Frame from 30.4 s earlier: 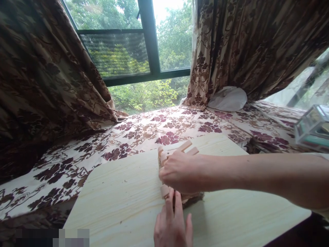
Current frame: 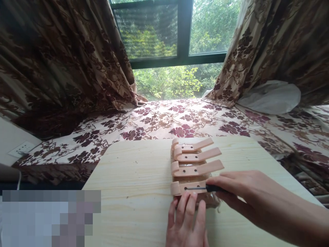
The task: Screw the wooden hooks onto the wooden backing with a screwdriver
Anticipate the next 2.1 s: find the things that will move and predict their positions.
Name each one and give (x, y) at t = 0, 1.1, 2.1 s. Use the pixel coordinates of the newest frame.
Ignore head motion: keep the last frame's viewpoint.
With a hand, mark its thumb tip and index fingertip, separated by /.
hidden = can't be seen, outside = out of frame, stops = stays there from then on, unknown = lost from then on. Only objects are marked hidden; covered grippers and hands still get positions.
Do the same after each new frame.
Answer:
black-handled screwdriver: (207, 188) hidden (185, 184)
right hand: (216, 193)/(215, 195) (194, 183)/(199, 191) (191, 178)/(190, 182)

